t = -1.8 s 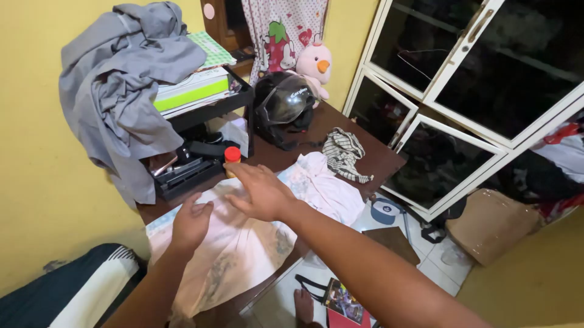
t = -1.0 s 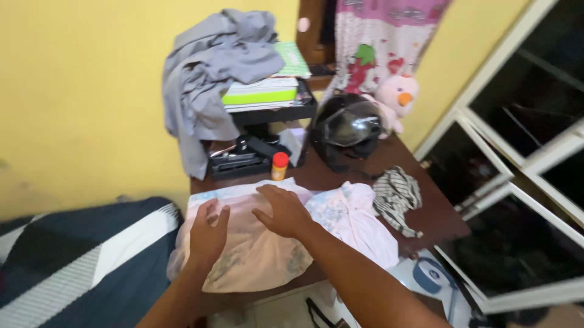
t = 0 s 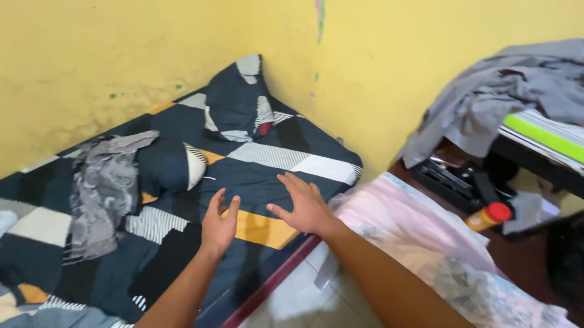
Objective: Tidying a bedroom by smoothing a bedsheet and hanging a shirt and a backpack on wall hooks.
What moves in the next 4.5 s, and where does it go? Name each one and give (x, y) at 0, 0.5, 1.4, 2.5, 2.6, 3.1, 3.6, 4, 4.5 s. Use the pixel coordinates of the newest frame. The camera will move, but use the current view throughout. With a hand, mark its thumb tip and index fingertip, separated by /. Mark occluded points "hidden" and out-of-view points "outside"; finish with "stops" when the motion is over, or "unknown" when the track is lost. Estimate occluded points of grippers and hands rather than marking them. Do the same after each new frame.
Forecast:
left hand: (237, 199)/(223, 189) (198, 213)/(186, 204) (144, 250)/(140, 254) (137, 278)/(110, 278) (132, 275)/(115, 276) (118, 274)/(98, 282) (112, 258)/(102, 259) (105, 246)/(101, 244) (112, 230)/(120, 236)
right hand: (271, 208)/(280, 175) (221, 222)/(233, 185) (171, 230)/(173, 228) (150, 249)/(134, 240) (146, 247)/(139, 239) (147, 231)/(145, 231) (132, 219)/(141, 216) (129, 223)/(134, 220) (135, 222)/(150, 229)

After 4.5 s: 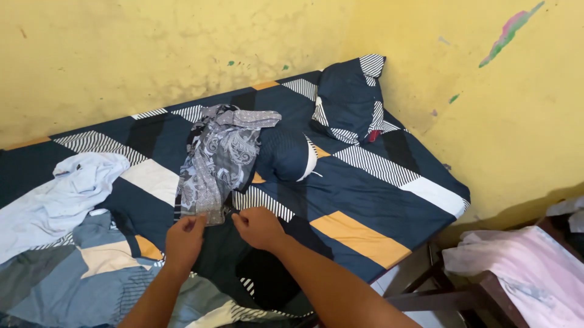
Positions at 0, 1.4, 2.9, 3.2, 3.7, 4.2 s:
navy geometric-patterned bedsheet: (205, 230) (205, 230) (205, 230) (205, 230) (192, 228) (191, 229)
left hand: (203, 216)/(206, 223) (191, 211)/(194, 212) outside outside (134, 317)/(142, 320) outside
right hand: (233, 217)/(244, 226) (238, 207)/(247, 189) outside/(183, 293) (170, 316)/(175, 279) (145, 318)/(148, 309) outside

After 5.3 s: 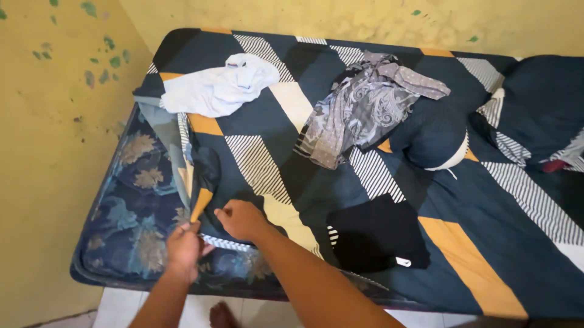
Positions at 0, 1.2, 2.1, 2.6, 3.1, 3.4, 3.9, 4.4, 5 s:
navy geometric-patterned bedsheet: (315, 175) (288, 172) (278, 172) (284, 159) (276, 159) (276, 164) (282, 167) (283, 172) (289, 171)
left hand: (197, 223)/(200, 226) (196, 214)/(193, 213) (123, 211)/(128, 210) (115, 224)/(126, 222) (128, 222)/(144, 223) (128, 220)/(144, 222) (147, 196)/(149, 203) (135, 209)/(148, 208) (133, 223)/(145, 223)
right hand: (216, 212)/(224, 214) (160, 245)/(162, 241) (153, 235)/(156, 231) (113, 225)/(128, 217) (109, 208)/(131, 207) (120, 208)/(128, 210) (117, 223)/(127, 223) (137, 247)/(150, 244) (140, 243)/(151, 243)

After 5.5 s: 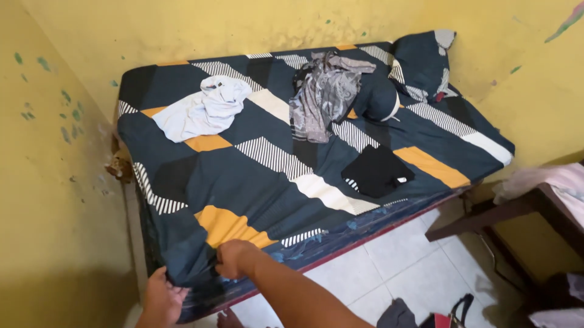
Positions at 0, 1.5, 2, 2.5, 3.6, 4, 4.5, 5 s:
navy geometric-patterned bedsheet: (306, 150) (290, 137) (282, 134) (270, 129) (274, 182) (297, 181) (316, 179) (330, 173)
left hand: (164, 265)/(175, 262) (124, 318)/outside unknown
right hand: (218, 269)/(225, 267) (201, 274)/(207, 277) (201, 272)/(205, 274) (192, 254)/(193, 241) (238, 264)/(236, 248) (296, 251)/(297, 242) (335, 237)/(337, 235) (352, 225)/(360, 226)

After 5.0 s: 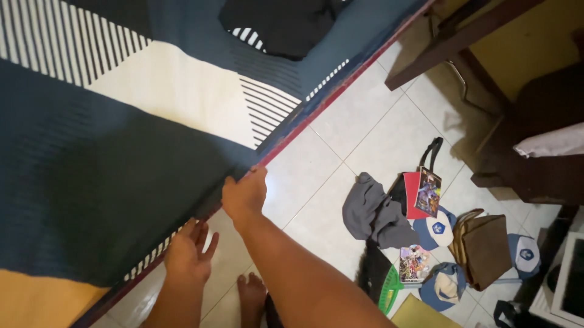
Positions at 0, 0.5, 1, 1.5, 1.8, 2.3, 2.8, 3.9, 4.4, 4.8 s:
navy geometric-patterned bedsheet: (155, 100) (156, 79) (118, 36) (95, 40) (94, 24) outside outside stops
left hand: (192, 222)/(194, 221) (179, 212)/(185, 208) (186, 187)/(192, 182) (195, 199)/(201, 193) (209, 168)/(218, 164) (231, 157)/(238, 157) (179, 43)/(192, 57) unknown
right hand: (229, 180)/(243, 176) (225, 173)/(226, 173) (223, 140)/(226, 145) (231, 157)/(228, 156) (268, 110)/(264, 114) (271, 101)/(273, 112) (289, 18)/(295, 19) unknown

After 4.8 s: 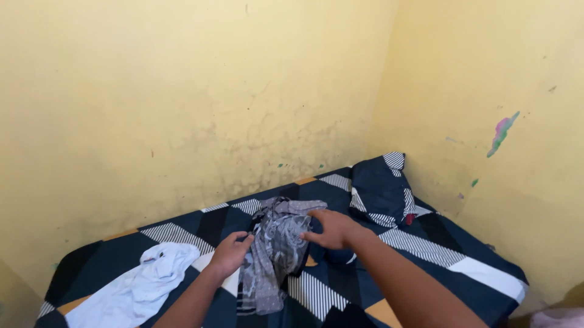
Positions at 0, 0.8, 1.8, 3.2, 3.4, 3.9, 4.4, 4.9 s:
gray patterned batik shirt: (276, 248) (276, 248) (276, 248) (273, 229) (279, 217) (282, 239) (151, 291) outside
left hand: (253, 236)/(248, 234) (272, 242)/(258, 241) (265, 261)/(256, 264) (254, 264)/(253, 268) (256, 248)/(249, 247) (256, 202)/(240, 189) (105, 213)/(108, 221) outside
right hand: (302, 237)/(310, 212) (322, 235)/(322, 219) (301, 252)/(306, 247) (285, 234)/(283, 233) (276, 221)/(273, 218) (247, 182)/(238, 177) (182, 258)/(172, 230) outside

